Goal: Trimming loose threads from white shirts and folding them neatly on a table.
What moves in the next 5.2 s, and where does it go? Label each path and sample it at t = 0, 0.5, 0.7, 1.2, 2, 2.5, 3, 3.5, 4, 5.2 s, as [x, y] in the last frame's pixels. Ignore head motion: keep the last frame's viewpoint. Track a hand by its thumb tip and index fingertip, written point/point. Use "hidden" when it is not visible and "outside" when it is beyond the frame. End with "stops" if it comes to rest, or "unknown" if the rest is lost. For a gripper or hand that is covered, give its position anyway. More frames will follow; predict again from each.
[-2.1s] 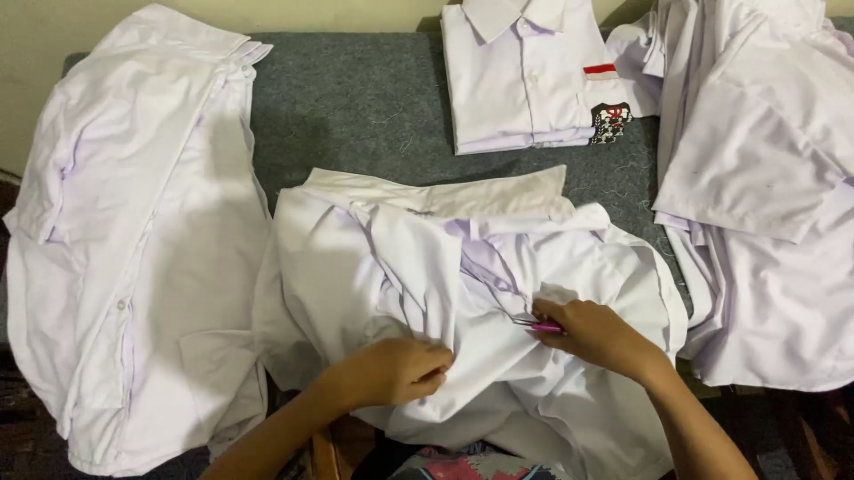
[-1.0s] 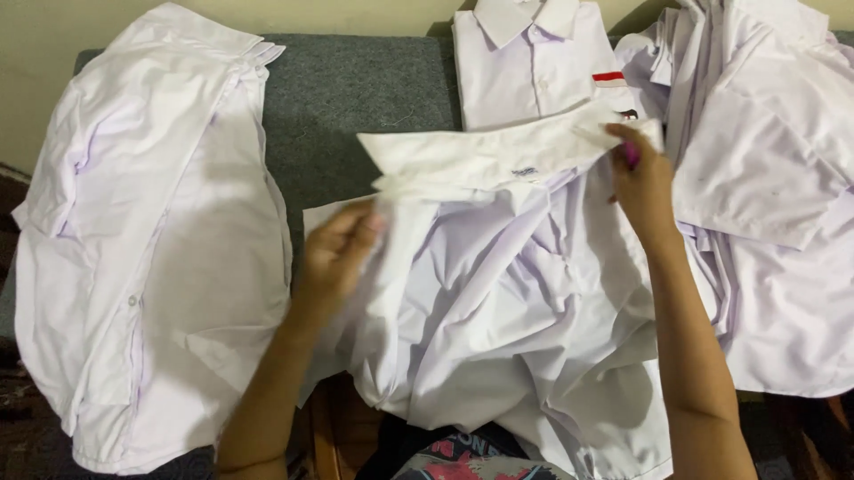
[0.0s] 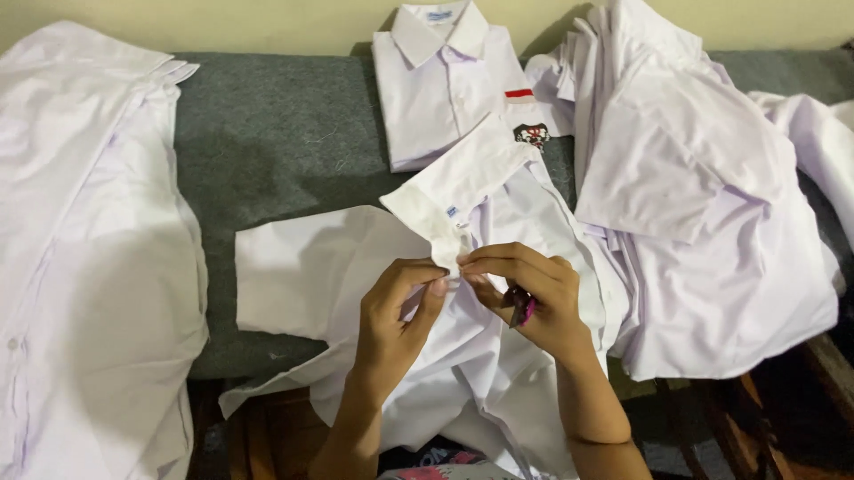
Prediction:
white short-sleeved shirt: [474, 313] [465, 319] [464, 316] [462, 312] [460, 325] stops
pink and black thread snips: [520, 307] [506, 292] [518, 273] [469, 271] [471, 293] [467, 292] [473, 291] [500, 280] [499, 283] [524, 291]
left hand: [441, 280]/[446, 274] [443, 275]/[438, 266] [437, 275]/[427, 276] [426, 278]/[420, 280] [438, 296]/[429, 295] [440, 299]/[409, 295] [444, 300]/[413, 301] [444, 304]/[413, 304] [430, 294]/[421, 301] [448, 261]/[450, 254]
right hand: [464, 274]/[458, 271] [475, 264]/[467, 266] [472, 287]/[481, 232] [459, 283]/[438, 251] [458, 309]/[449, 285] [456, 306]/[451, 287] [460, 304]/[458, 290] [484, 296]/[480, 276] [473, 327]/[463, 271] [448, 289]/[506, 299]

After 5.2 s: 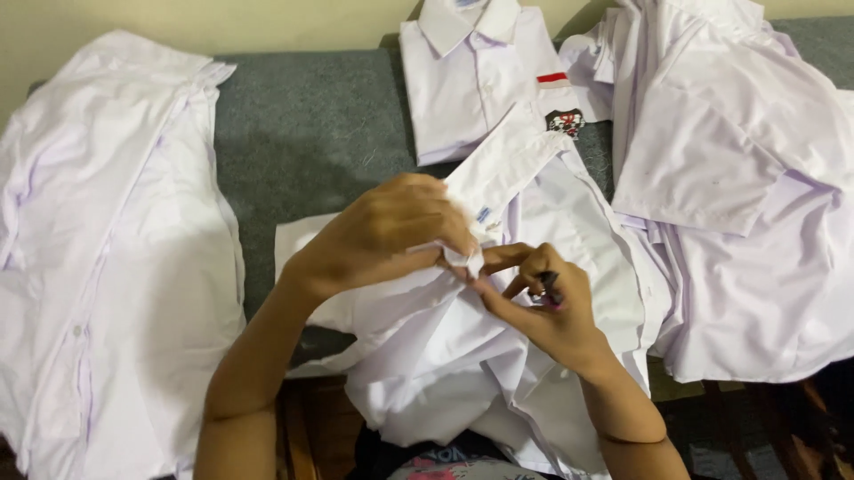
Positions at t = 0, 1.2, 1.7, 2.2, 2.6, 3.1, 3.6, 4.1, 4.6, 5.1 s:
white short-sleeved shirt: [480, 320] [503, 269] [490, 282] [481, 293] stops
pink and black thread snips: [548, 288] [603, 319] [583, 288] [573, 250] [585, 245] [578, 246] [539, 236] [530, 256] [521, 259] [522, 258]
left hand: [469, 257]/[470, 250] [496, 236]/[493, 230] [486, 217]/[490, 226] [467, 243]/[470, 225] [485, 240]/[485, 215] [490, 231]/[483, 228] [458, 211]/[485, 227] [487, 235]/[485, 234] stops
right hand: [469, 285]/[530, 296] [521, 308]/[590, 314] [505, 270]/[564, 288] [505, 264]/[553, 256] [509, 237]/[570, 251] [520, 232]/[561, 248] [538, 244]/[536, 225] [524, 275]/[514, 235] [516, 276]/[514, 240] [512, 275]/[514, 240]

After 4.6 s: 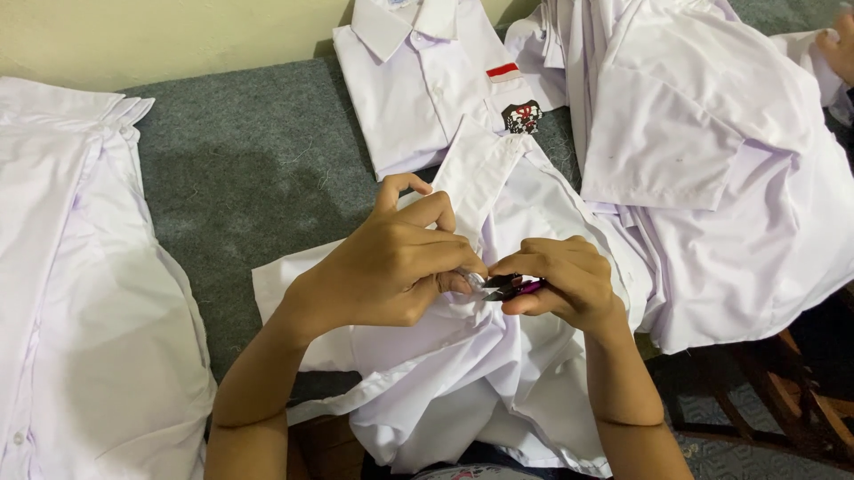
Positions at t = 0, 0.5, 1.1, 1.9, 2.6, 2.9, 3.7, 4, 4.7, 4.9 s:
white short-sleeved shirt: [474, 327] [472, 328] [471, 329] [473, 330] [473, 331] [473, 331] [487, 335] [488, 341] stops
pink and black thread snips: [510, 287] [511, 286] [512, 288] [514, 294] [516, 292] [535, 297] [517, 309] [512, 313] [515, 322] [514, 322]
left hand: [465, 261]/[472, 273] [465, 261]/[467, 275] [464, 262]/[472, 277] [459, 261]/[474, 279] [452, 260]/[478, 282] [450, 255]/[474, 281] [465, 262]/[446, 293] [464, 276]/[453, 295] [470, 292]/[447, 313] [468, 291]/[442, 313]
right hand: [507, 308]/[499, 265] [504, 308]/[499, 266] [504, 305]/[500, 271] [514, 321]/[497, 272] [504, 314]/[501, 277] [530, 318]/[519, 277] [514, 338]/[504, 281] [500, 339]/[503, 281] [500, 348]/[511, 289] [500, 344]/[515, 294]

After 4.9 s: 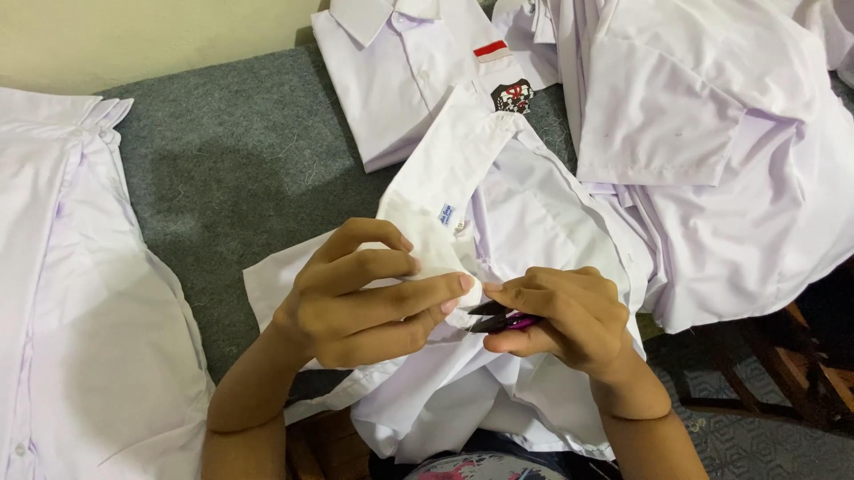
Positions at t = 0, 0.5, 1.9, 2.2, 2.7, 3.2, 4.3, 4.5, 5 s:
white short-sleeved shirt: [474, 347] [475, 347] [480, 331] [487, 316] [477, 307] [486, 281] [489, 302] [487, 297] [488, 305]
pink and black thread snips: [503, 319] [500, 318] [554, 275] [553, 287] [503, 330] [495, 335] [525, 317] [543, 241] [567, 138]
left hand: [448, 292]/[424, 316] [449, 292]/[422, 320] [465, 282]/[442, 301] [448, 289]/[435, 304] [437, 308]/[420, 324] [450, 319]/[432, 334] [448, 318]/[430, 329] [437, 307]/[415, 317] [384, 253]/[402, 279]
right hand: [489, 342]/[503, 289] [489, 337]/[501, 294] [493, 288]/[498, 293] [560, 309]/[535, 259] [501, 363]/[495, 307] [487, 355]/[485, 306] [516, 333]/[528, 292] [598, 215]/[633, 206] [559, 148]/[565, 119]

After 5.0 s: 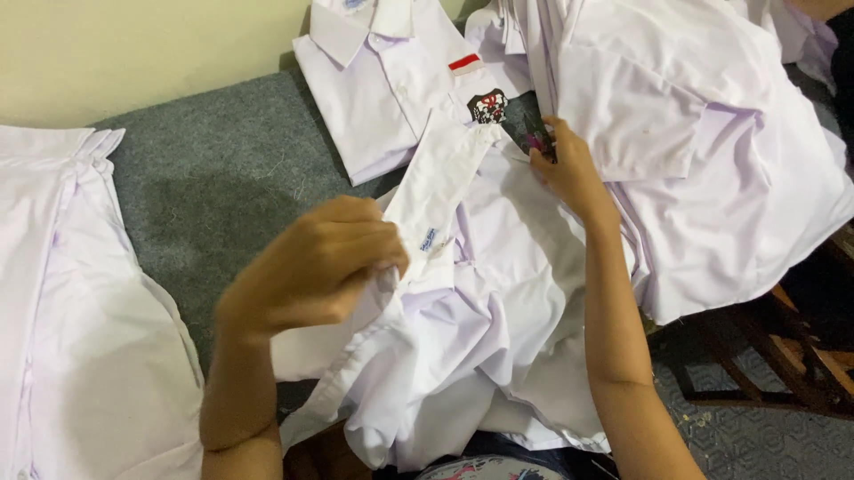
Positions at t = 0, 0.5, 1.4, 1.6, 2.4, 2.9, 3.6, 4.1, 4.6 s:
white short-sleeved shirt: [467, 300] [464, 303] [441, 320] [437, 319] [399, 343] [405, 336] [415, 359] [423, 367] [400, 315]
pink and black thread snips: [540, 141] [508, 150] stops
left hand: [366, 257]/[384, 280] [439, 248]/[418, 185] [321, 318]/[304, 287] [281, 326]/[262, 297] outside/[90, 406] [146, 336]/[185, 346] [306, 243]/[309, 294] [387, 274]/[349, 233] [366, 164]/[306, 170]
right hand: [534, 151]/[538, 123] [511, 154]/[509, 138] [471, 189]/[479, 168] [483, 161]/[481, 166] [529, 158]/[539, 183] [509, 193]/[521, 207] [390, 334]/[387, 300] [389, 296]/[383, 288] [435, 256]/[444, 234]

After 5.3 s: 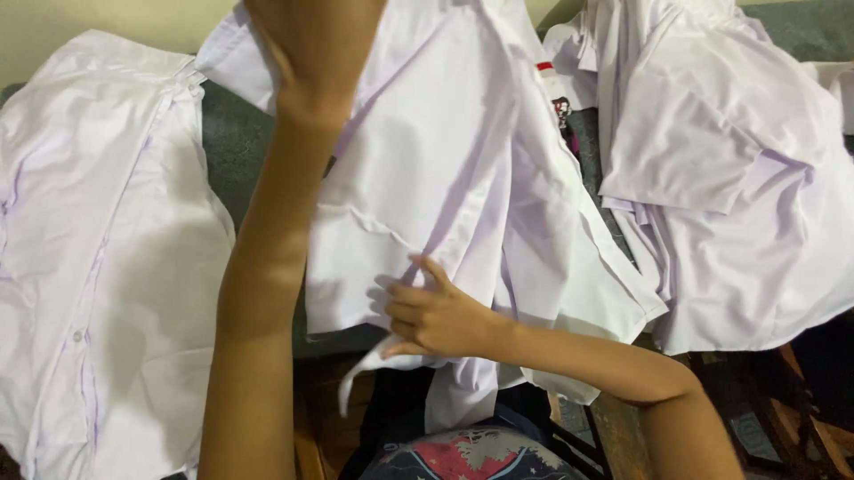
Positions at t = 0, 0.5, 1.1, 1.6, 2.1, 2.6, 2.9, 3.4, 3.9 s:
white short-sleeved shirt: [454, 213] [447, 257] [426, 253] [428, 192] [429, 125] [424, 192] [422, 197] [428, 201] [438, 222]
left hand: outside/[230, 39] [209, 53]/[197, 95] [222, 91]/[194, 136] [90, 8]/[96, 65] outside [205, 75]/[188, 73] [241, 183]/[232, 240] [299, 279]/[296, 261] [217, 271]/[213, 252]
right hand: [382, 361]/[400, 317] [700, 331]/[633, 281] [568, 272]/[578, 240] [702, 107]/[698, 92] unknown

